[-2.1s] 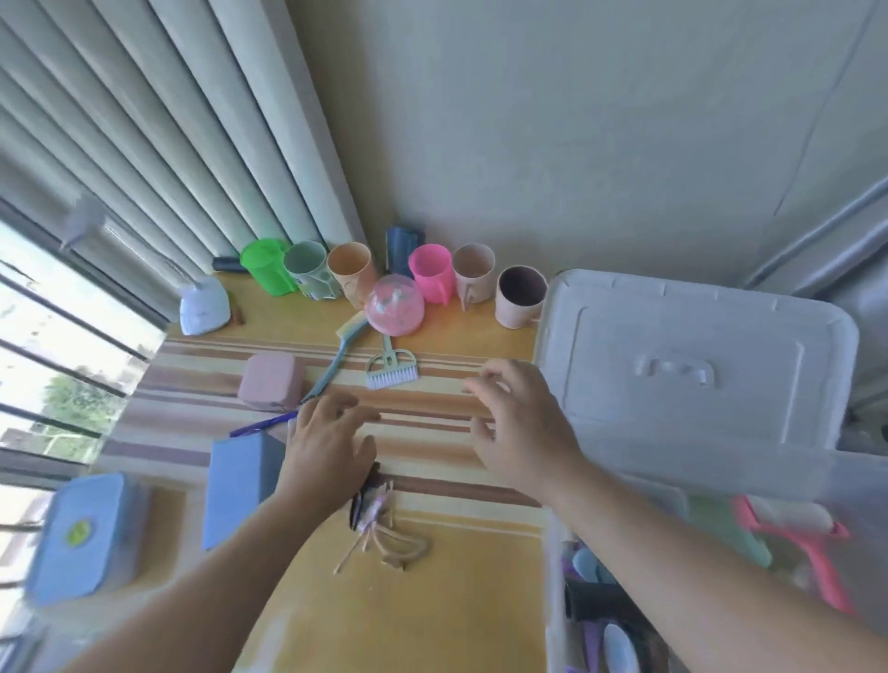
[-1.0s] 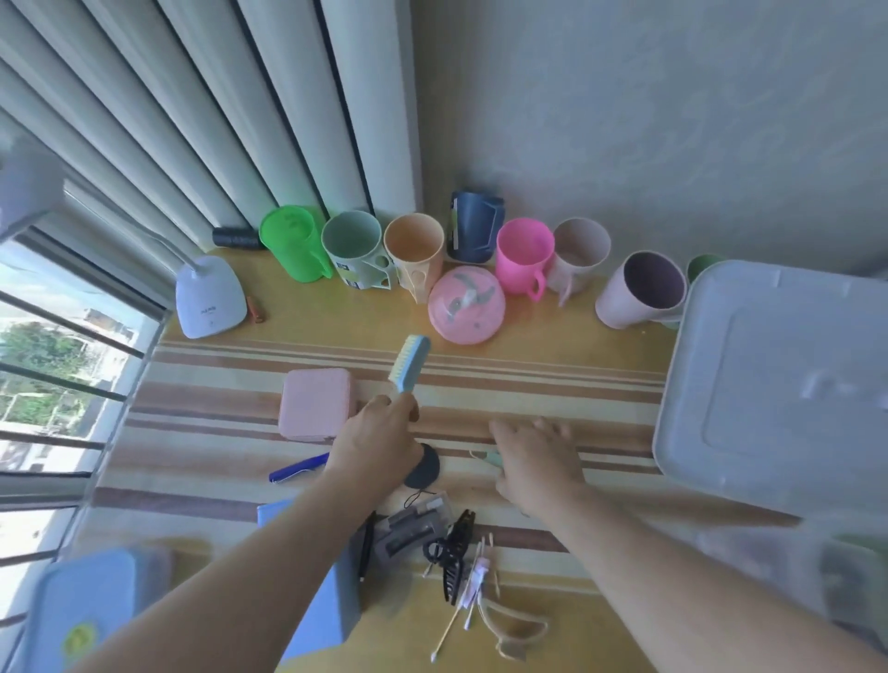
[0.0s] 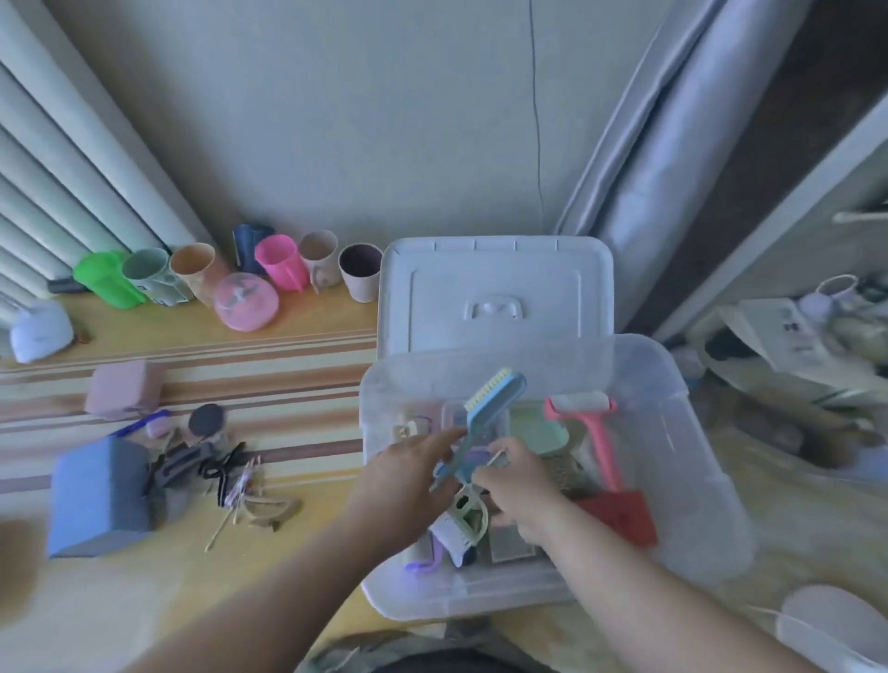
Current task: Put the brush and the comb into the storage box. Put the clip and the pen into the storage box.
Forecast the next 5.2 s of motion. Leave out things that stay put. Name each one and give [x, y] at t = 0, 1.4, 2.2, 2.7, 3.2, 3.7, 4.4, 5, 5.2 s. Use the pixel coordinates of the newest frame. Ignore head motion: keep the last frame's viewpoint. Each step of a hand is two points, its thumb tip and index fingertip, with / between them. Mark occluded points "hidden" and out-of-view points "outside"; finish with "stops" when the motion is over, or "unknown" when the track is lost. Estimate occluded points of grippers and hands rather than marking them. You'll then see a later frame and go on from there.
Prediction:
blue long-handled brush: [475, 427] [525, 453] stops
beige hair claw clip: [269, 511] [269, 511] [269, 511] [259, 523] [254, 486] [434, 429] [492, 467] [484, 467] [484, 467]
gray-brown rectangular hair clip: [183, 462] [183, 462] [183, 462] [191, 464] [199, 466] [330, 390] [434, 555] hidden hidden
left hand: [456, 473]/[469, 425] [459, 478]/[463, 440] [114, 500]/[86, 451] [174, 475]/[182, 432] [177, 474]/[180, 453] [321, 409]/[321, 363] [408, 529]/[442, 518] [234, 433]/[242, 417] [168, 452]/[183, 428]
right hand: [480, 478]/[481, 454] [515, 460]/[511, 420] [228, 493]/[235, 460] [253, 533]/[249, 515] [231, 499]/[237, 474] [412, 449]/[432, 435] [497, 484]/[483, 463] [295, 436]/[282, 405] [229, 460]/[226, 452]

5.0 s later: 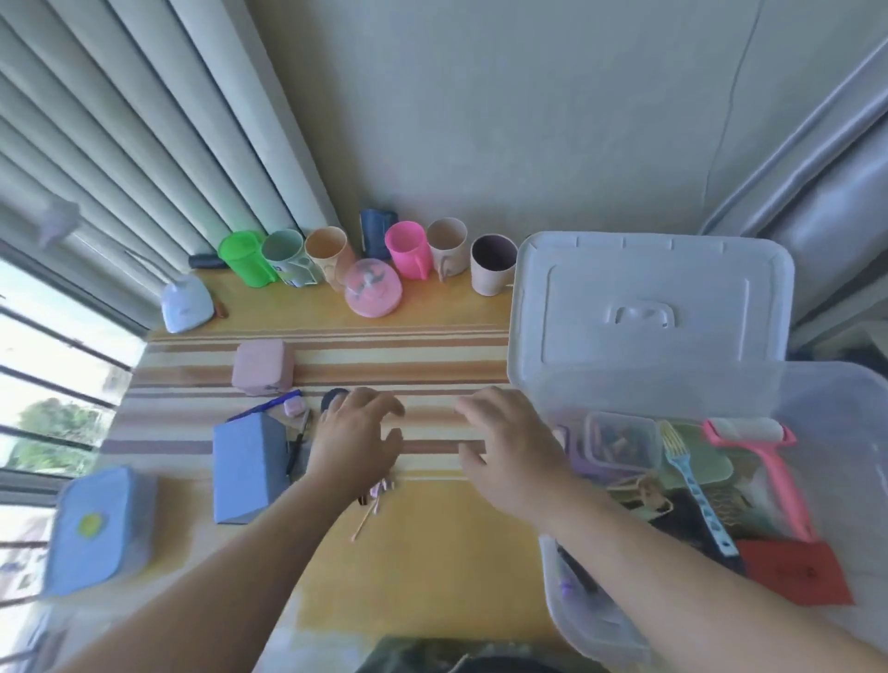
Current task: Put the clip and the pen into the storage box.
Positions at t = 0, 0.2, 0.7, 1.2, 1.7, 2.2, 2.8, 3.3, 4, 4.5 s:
black hair claw clip: [356, 464] [356, 464] [350, 466] [379, 446] [421, 451] [432, 414] [585, 482] hidden hidden hidden
black round disc: [332, 398] [332, 398] [332, 398] [342, 414] [351, 445] [403, 396] [600, 446] [700, 505] [621, 495] [663, 509]
small clear plastic case: [343, 436] [343, 436] [343, 436] [343, 436] hidden hidden [622, 443] [716, 510] [635, 441] [625, 444]
left hand: [394, 430]/[399, 413] [320, 438]/[330, 415] [288, 399]/[301, 370] [334, 420]/[337, 399] [345, 454]/[361, 423] [394, 415]/[421, 373] [597, 459]/[641, 395] [696, 527]/[747, 424] [628, 524]/[624, 465] [706, 529]/[671, 470]
right hand: [470, 444]/[454, 409] [385, 455]/[378, 445] [351, 469]/[343, 456] [392, 453]/[378, 440] [414, 469]/[415, 459] [445, 432]/[450, 405] [597, 501]/[592, 465] [701, 538]/[698, 474] [662, 457]/[671, 427] [675, 548]/[650, 476]

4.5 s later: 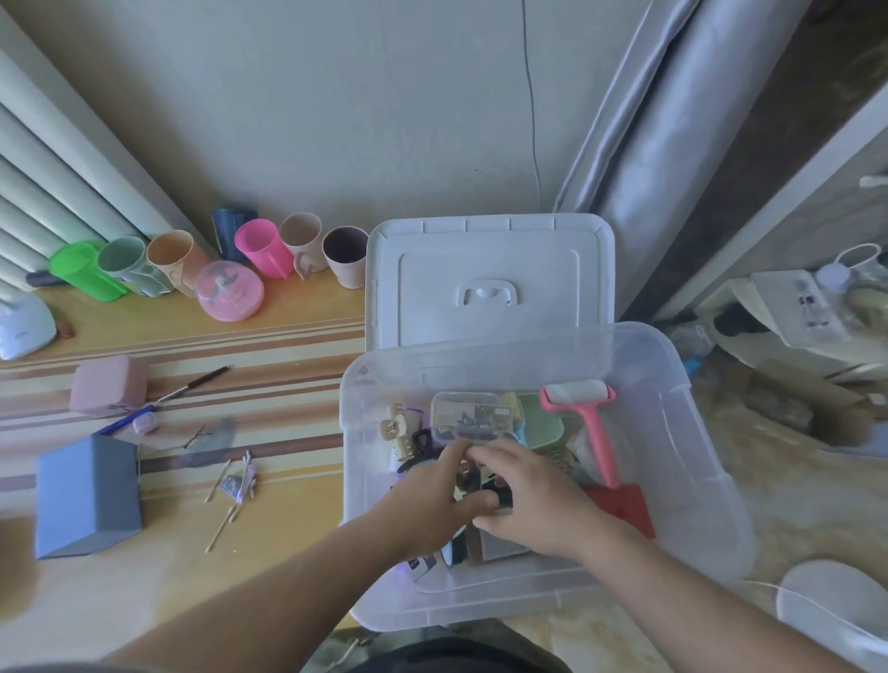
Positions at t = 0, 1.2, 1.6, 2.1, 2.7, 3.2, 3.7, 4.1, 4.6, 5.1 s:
bunch of cotton swabs with small purple packet: [240, 483] [240, 483] [242, 477] [261, 484] [280, 483] [259, 466] [477, 436] [526, 535] [532, 526] [526, 526]
cotton swab: [218, 482] [218, 482] [218, 482] [226, 477] [228, 494] [234, 502] [317, 376] [498, 503] hidden hidden
left hand: [496, 492]/[479, 441] [200, 486]/[216, 453] [223, 523]/[203, 496] [193, 512]/[202, 502] [194, 513]/[200, 504] [186, 531]/[201, 515] [303, 409]/[299, 418] [462, 503]/[456, 497] [472, 514]/[480, 510] [244, 452]/[258, 430]
right hand: [474, 514]/[458, 449] [243, 469]/[233, 461] [211, 486]/[238, 489] [246, 487]/[253, 473] [277, 488]/[268, 490] [254, 470]/[260, 481] [472, 445]/[475, 457] [540, 535]/[537, 543] [543, 521]/[524, 499] [294, 448]/[281, 438]

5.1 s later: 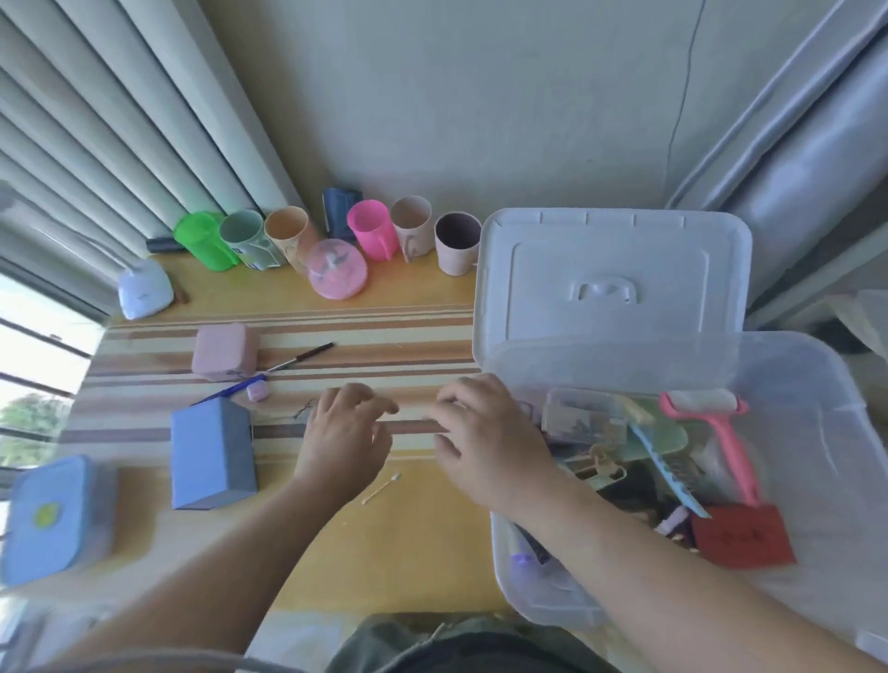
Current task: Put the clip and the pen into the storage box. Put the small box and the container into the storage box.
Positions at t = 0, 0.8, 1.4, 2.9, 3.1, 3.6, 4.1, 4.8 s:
translucent gray plastic piece: [319, 413] [324, 411] [344, 415] [646, 524] hidden hidden hidden hidden
blue pen: [230, 389] [230, 389] [230, 389] [230, 389] [230, 389] [230, 389] [258, 383] [275, 403]
black and silver pen: [300, 357] [300, 357] [300, 357] [300, 357] [300, 357] [300, 357] [283, 363] [298, 398]
left hand: [379, 428]/[391, 408] [315, 416]/[301, 402] [327, 409]/[332, 407] [619, 512]/[624, 498] [584, 445]/[596, 433] [296, 379]/[306, 364] [212, 392]/[219, 389] [229, 401]/[240, 399]
right hand: [447, 430]/[434, 419] [394, 508]/[389, 496] [363, 444]/[369, 450] [658, 482]/[645, 482] [620, 450]/[605, 421] [377, 367]/[367, 358] [304, 366]/[290, 355] [316, 392]/[305, 389]

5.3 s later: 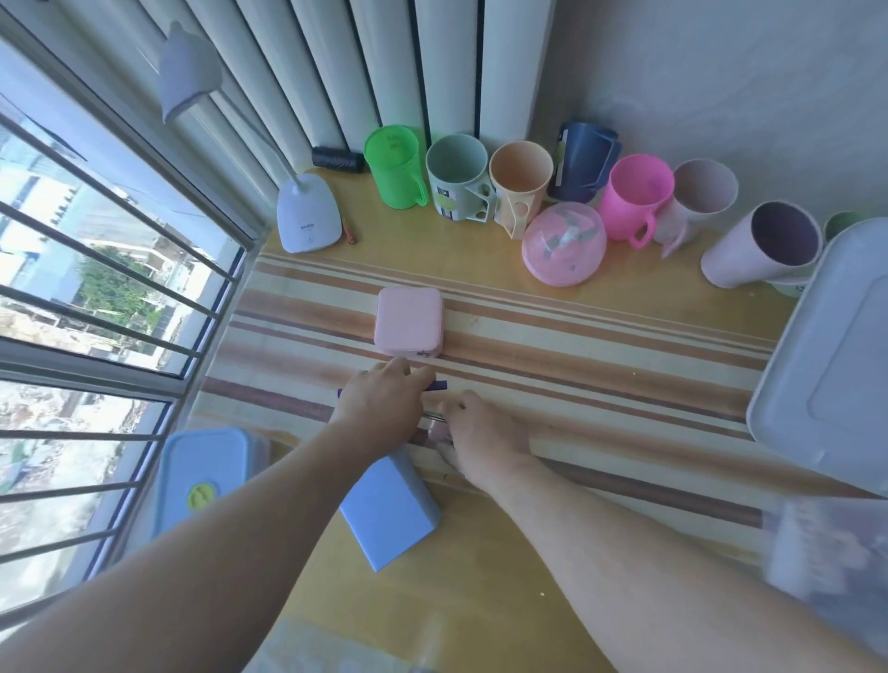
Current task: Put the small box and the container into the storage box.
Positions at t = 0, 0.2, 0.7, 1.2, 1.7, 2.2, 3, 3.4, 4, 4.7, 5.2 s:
blue pen: [395, 389] [404, 396] [447, 440] [568, 484] [716, 451] outside outside outside outside stops
black and silver pen: [436, 415] [471, 415] [576, 453] [661, 488] outside outside outside outside hidden hidden hidden
tiny pink case: [440, 432] [482, 432] [577, 472] [653, 508] outside outside outside stops
pink square box: [409, 321] [409, 321] [409, 321] [409, 321] [409, 321] [409, 321] [409, 321] [409, 321] [409, 321] [409, 321] [460, 349]
left hand: [412, 395]/[421, 380] [420, 401]/[427, 394] [464, 444]/[466, 443] [567, 482]/[565, 483] [728, 472]/[709, 484] outside outside outside outside [445, 384]/[441, 320] [463, 391]/[463, 303]
right hand: [438, 430]/[446, 414] [478, 438]/[477, 422] [585, 483]/[584, 478] [668, 521]/[677, 527] outside outside outside outside outside [575, 426]/[561, 372] [508, 414]/[508, 345]

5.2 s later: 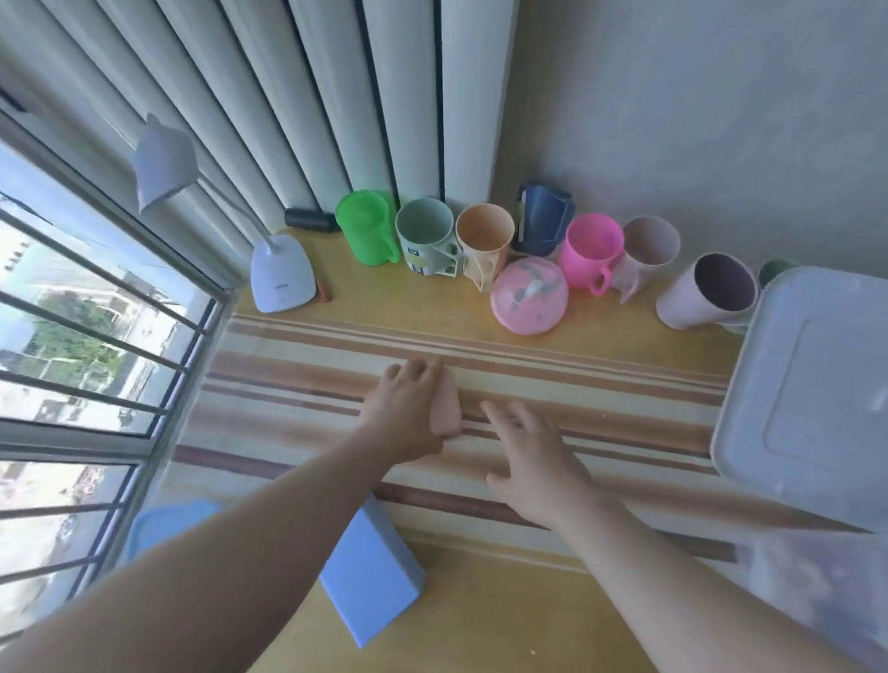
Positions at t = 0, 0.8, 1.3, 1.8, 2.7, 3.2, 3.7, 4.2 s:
pink square box: [437, 402] [545, 533] [478, 559] [691, 577] outside outside hidden hidden
blue rectangular box: [372, 573] [372, 573] [382, 575] [613, 672] outside outside outside hidden
left hand: [442, 444]/[437, 357] [458, 502]/[469, 446] [435, 523]/[370, 482] [581, 629]/[580, 524] outside outside [643, 427]/[642, 366] [539, 330]/[507, 246]
right hand: [487, 467]/[483, 398] [543, 585]/[571, 491] [500, 594]/[478, 497] [677, 653]/[694, 508] outside outside outside [536, 338]/[555, 261]

